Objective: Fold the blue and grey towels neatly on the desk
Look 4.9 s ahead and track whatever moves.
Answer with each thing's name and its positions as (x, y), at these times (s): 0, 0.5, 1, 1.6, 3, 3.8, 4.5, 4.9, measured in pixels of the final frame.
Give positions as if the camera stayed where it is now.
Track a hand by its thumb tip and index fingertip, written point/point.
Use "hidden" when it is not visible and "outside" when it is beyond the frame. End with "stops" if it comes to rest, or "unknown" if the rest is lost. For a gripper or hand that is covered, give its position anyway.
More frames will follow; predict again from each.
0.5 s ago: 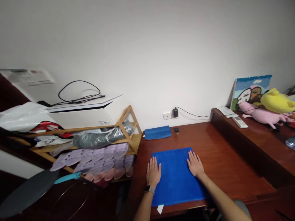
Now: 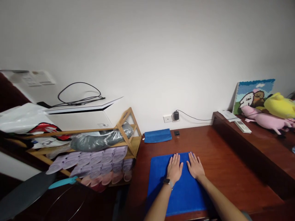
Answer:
dark blue towel: (177, 182) (177, 182) (176, 181) (196, 166) (204, 138) (207, 142) stops
lighter blue towel: (158, 136) (158, 136) (158, 136) (158, 136) (158, 136) (156, 141) (166, 177) (172, 186)
left hand: (178, 165)/(176, 156) (144, 170)/(142, 163) (142, 171)/(141, 165) (142, 171)/(141, 165) (141, 172)/(140, 165) (141, 174)/(141, 166) (157, 190)/(160, 185) (181, 205)/(183, 205)
right hand: (187, 162)/(189, 154) (188, 162)/(190, 154) (188, 163)/(190, 155) (196, 171)/(196, 162) (203, 148)/(204, 142) (159, 151)/(157, 147) (174, 199)/(170, 192) (192, 199)/(188, 195)

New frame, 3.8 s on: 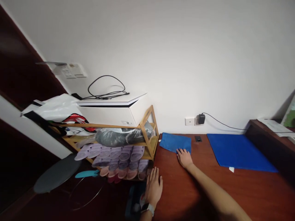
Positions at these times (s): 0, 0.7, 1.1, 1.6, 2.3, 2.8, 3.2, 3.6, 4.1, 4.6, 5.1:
lighter blue towel: (176, 143) (191, 192) (200, 207) (208, 220) outside outside outside outside outside outside outside
left hand: (159, 177)/(159, 167) (180, 204)/(184, 199) outside (204, 208)/(203, 210) (146, 190)/(145, 191) (158, 198)/(157, 190) outside/(201, 216) outside outside (156, 194)/(153, 185) (160, 186)/(157, 183)
right hand: (179, 155)/(177, 150) outside/(195, 209) outside outside outside (271, 220)/(269, 220) outside/(190, 214) (209, 206)/(206, 191) unknown

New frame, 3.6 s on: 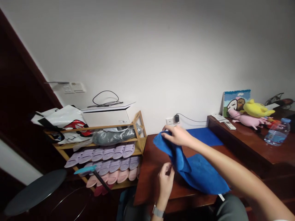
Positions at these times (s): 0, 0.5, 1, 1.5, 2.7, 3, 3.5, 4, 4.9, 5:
lighter blue towel: (193, 169) (190, 144) (191, 144) (185, 175) (184, 174) (182, 172) stops
left hand: (173, 166)/(171, 164) (174, 166)/(175, 165) (144, 151)/(143, 151) (147, 152)/(145, 154) (155, 172)/(154, 168) (157, 163)/(156, 157) (160, 161)/(159, 155) (160, 161)/(160, 154) (201, 158)/(199, 151) (188, 157)/(185, 151)
right hand: (162, 134)/(163, 133) (192, 94)/(193, 94) (238, 111)/(234, 112) (239, 145)/(236, 145) (212, 170)/(212, 163) (190, 161)/(190, 155) (175, 158)/(175, 152) (210, 154)/(211, 149) (211, 154)/(212, 149) unknown

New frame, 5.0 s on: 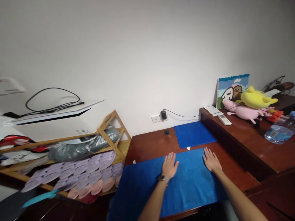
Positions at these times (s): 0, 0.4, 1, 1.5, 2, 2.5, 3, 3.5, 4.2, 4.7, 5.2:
left hand: (177, 163)/(174, 154) (133, 173)/(131, 165) (187, 178)/(185, 165) (182, 174)/(178, 165) (135, 190)/(130, 181) (179, 185)/(177, 172) (168, 195)/(165, 181) (124, 209)/(121, 196) (133, 179)/(132, 170) (135, 173)/(133, 165) (134, 173)/(131, 165)

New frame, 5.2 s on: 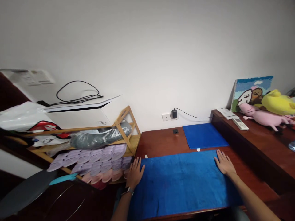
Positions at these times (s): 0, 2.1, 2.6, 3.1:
left hand: (143, 166)/(141, 159) (224, 191)/(223, 186) unknown
right hand: (215, 157)/(217, 151) (218, 147)/(219, 148) (219, 148)/(219, 149) (213, 143)/(212, 143)

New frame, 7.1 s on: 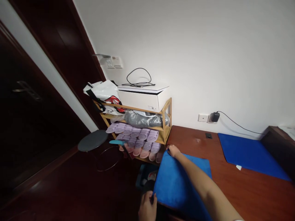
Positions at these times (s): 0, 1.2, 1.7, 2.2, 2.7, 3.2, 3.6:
lighter blue towel: (181, 184) (188, 187) (213, 164) (233, 169) (254, 189) (217, 193) (208, 187)
left hand: (153, 194)/(155, 195) (154, 190)/(155, 192) (177, 143)/(174, 140) (199, 138)/(193, 134) (202, 149)/(196, 143) (193, 142)/(192, 140) (201, 179)/(202, 170)
right hand: (165, 152)/(166, 150) (184, 155)/(182, 153) (241, 148)/(237, 147) (280, 160)/(271, 154) outside (238, 154)/(235, 151) (216, 183)/(216, 173)

